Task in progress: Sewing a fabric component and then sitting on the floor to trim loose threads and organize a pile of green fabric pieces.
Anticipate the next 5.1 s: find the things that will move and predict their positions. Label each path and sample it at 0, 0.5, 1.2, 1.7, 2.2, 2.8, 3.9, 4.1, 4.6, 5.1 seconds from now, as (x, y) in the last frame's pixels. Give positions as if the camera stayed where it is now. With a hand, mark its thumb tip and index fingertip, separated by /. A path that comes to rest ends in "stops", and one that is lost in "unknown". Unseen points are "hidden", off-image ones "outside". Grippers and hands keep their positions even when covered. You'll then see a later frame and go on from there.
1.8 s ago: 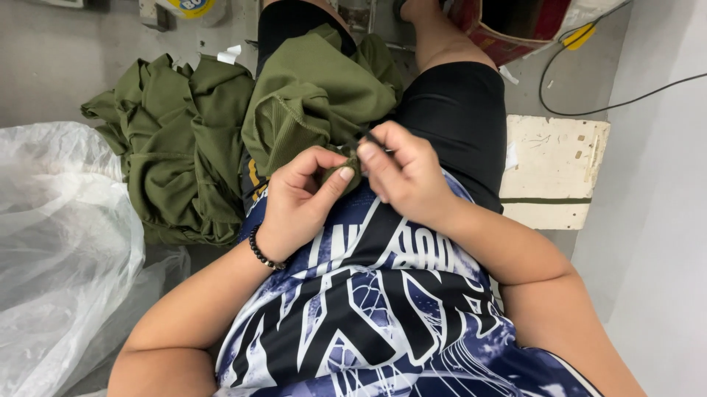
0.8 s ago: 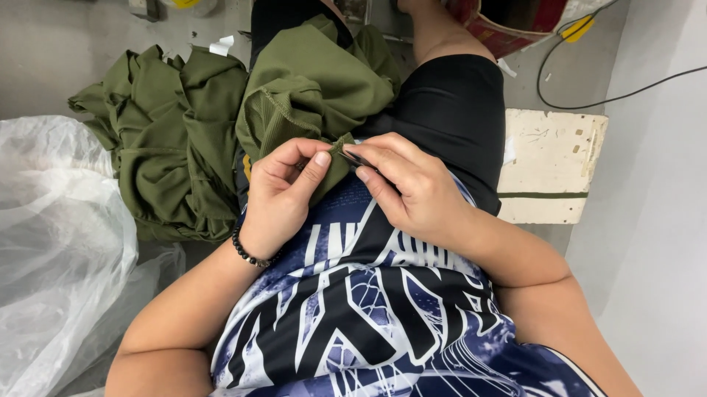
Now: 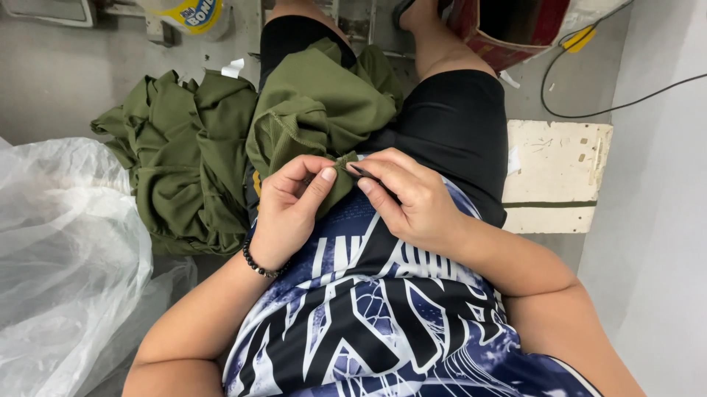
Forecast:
olive green garment: (317, 110) (317, 109) (322, 111) (324, 117) (329, 128) (326, 105) (318, 105) (317, 107) (313, 110) (337, 112)
black thread snips: (366, 174) (365, 171) (365, 172) (366, 178) (376, 184) (377, 167) (394, 144) (383, 179) (370, 182) (399, 136)
left hand: (330, 173)/(337, 172) (330, 172)/(337, 172) (326, 170)/(333, 170) (326, 174)/(333, 174) (345, 171)/(348, 172) (325, 167)/(332, 170) (330, 172)/(336, 174) (328, 174)/(334, 175) (339, 184)/(335, 182) (342, 162)/(350, 156)
right hand: (364, 177)/(351, 163) (364, 174)/(349, 164) (363, 174)/(351, 166) (362, 179)/(352, 168) (372, 190)/(361, 178) (371, 166)/(355, 168) (391, 143)/(378, 153) (366, 178)/(358, 168) (351, 173)/(359, 180) (379, 161)/(381, 168)

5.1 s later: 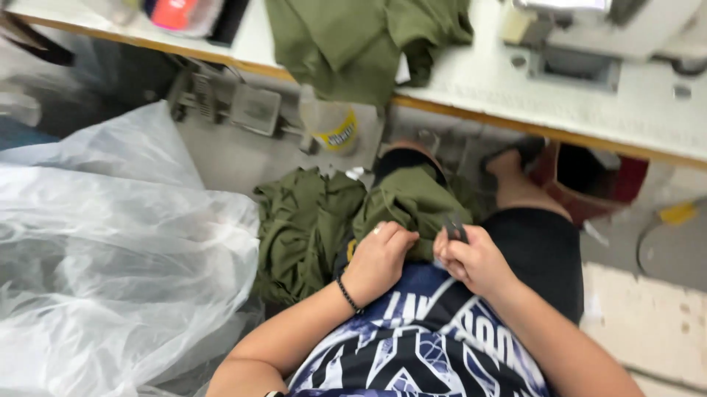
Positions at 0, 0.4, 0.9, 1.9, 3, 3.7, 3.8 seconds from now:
olive green garment: (413, 207) (399, 202) stops
black thread snips: (456, 232) (446, 235) (438, 216) (423, 239) (430, 240) (436, 234) (437, 233)
left hand: (412, 243)/(418, 239) (410, 249)/(409, 241) (397, 244)/(401, 239) (398, 243)/(401, 240) (399, 245)/(402, 245) (404, 242)/(404, 244) (405, 241)/(405, 244)
right hand: (439, 248)/(440, 253) (425, 239)/(421, 247) (436, 221)/(428, 217) (420, 240)/(414, 230) (422, 237)/(420, 247) (429, 227)/(425, 244) (431, 225)/(428, 244)

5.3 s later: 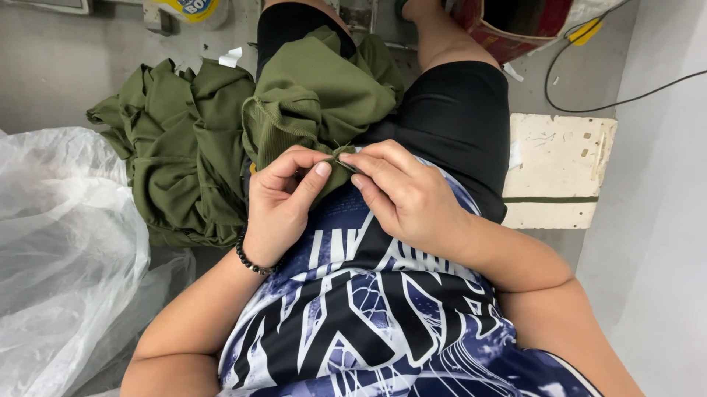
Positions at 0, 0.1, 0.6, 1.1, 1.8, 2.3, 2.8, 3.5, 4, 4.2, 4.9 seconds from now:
black thread snips: (353, 169) (354, 169) (363, 168) (363, 169) (368, 170) (368, 170) (360, 166) (379, 176) (385, 180) (370, 202) (395, 151)
left hand: (328, 168)/(334, 165) (328, 169)/(335, 165) (329, 170)/(334, 171) (328, 171)/(331, 174) (327, 171)/(332, 174) (332, 171)/(334, 170) (340, 169)/(341, 172) (340, 171)/(339, 174) (337, 171)/(339, 171) (347, 176)/(351, 179) (348, 186)/(333, 154)
right hand: (355, 173)/(343, 154) (355, 172)/(343, 155) (357, 170)/(346, 158) (354, 170)/(344, 162) (356, 170)/(344, 159) (357, 168)/(345, 161) (364, 149)/(359, 172) (374, 156)/(362, 154) (366, 176)/(365, 181) (353, 200)/(351, 197) (358, 179)/(373, 160)

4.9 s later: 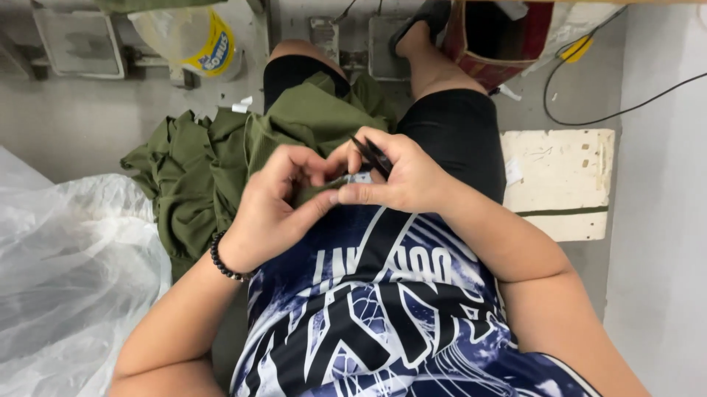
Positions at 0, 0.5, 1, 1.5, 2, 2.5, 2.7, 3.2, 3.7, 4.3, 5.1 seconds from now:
olive green garment: (312, 124) (316, 138) (307, 130) (305, 129) (308, 126) (310, 129) (311, 129) (312, 124) (311, 129) (317, 130) (314, 121)
black thread snips: (374, 158) (387, 156) (352, 183) (344, 181) (349, 177) (357, 171) (366, 171) (392, 165) (374, 179) (380, 151) (429, 92)
left hand: (337, 194)/(321, 165) (313, 191)/(314, 193) (317, 181)/(327, 179) (316, 181)/(327, 179) (325, 184)/(329, 178) (332, 182)/(336, 182) (332, 181)/(334, 182) (337, 181)/(335, 183) (324, 179)/(330, 177) (337, 198)/(338, 187) (341, 184)/(331, 164)
right hand: (342, 186)/(355, 168) (352, 173)/(376, 172) (354, 185)/(341, 167) (347, 185)/(332, 167) (349, 180)/(334, 167) (356, 167)/(351, 188) (360, 162)/(357, 182) (371, 160)/(362, 146) (363, 172)/(354, 170) (361, 169)/(365, 173) (415, 121)/(408, 117)

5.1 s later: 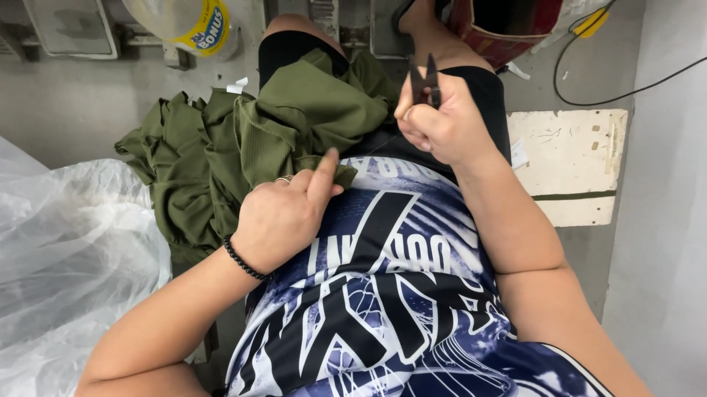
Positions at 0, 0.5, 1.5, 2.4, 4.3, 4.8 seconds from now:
olive green garment: (307, 119) (304, 119) (311, 113) (321, 123) (312, 118) (313, 120)
black thread snips: (425, 86) (436, 69) (462, 45) (396, 119) hidden (371, 128)
left hand: (336, 183)/(326, 163) (319, 184)/(312, 182) (301, 179)/(298, 172) (337, 186)/(333, 183) (309, 192)/(297, 168) (259, 193)/(277, 170)
right hand: (411, 117)/(404, 113) (428, 101)/(419, 97) (441, 89)/(436, 83) (379, 96)/(400, 125) (454, 56)/(462, 54) (334, 173)/(369, 153)

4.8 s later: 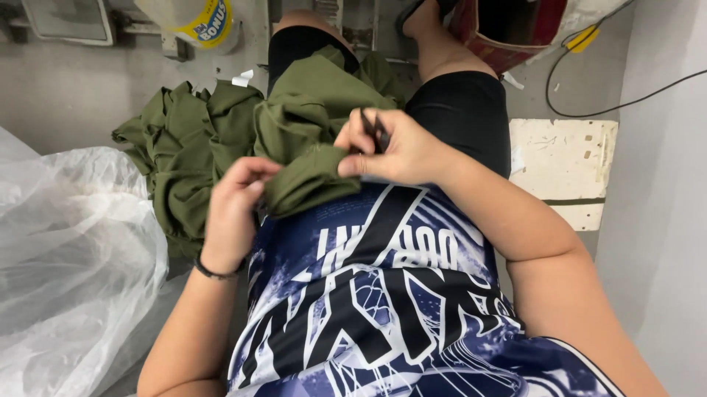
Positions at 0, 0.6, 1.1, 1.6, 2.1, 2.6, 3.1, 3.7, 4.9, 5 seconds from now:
olive green garment: (318, 124) (310, 117) (308, 114) stops
black thread snips: (376, 132) (383, 135) (377, 136) (347, 172) (347, 169) (344, 171) (348, 175) (353, 180) (340, 177) (340, 177)
left hand: (261, 193)/(280, 172) (314, 191)/(306, 182) (313, 175)/(313, 160) (316, 175)/(319, 170) (319, 178)/(320, 167) (323, 177)/(323, 166) (323, 178)/(324, 169) (316, 175)/(314, 167) (319, 180)/(320, 176) (319, 180)/(321, 176)
right hand: (338, 174)/(373, 157) (343, 164)/(379, 156) (390, 123)/(369, 116) (344, 174)/(328, 161) (345, 174)/(333, 164) (346, 174)/(336, 165) (355, 170)/(342, 175) (352, 159)/(340, 180) (339, 180)/(329, 169) (339, 180)/(329, 169)

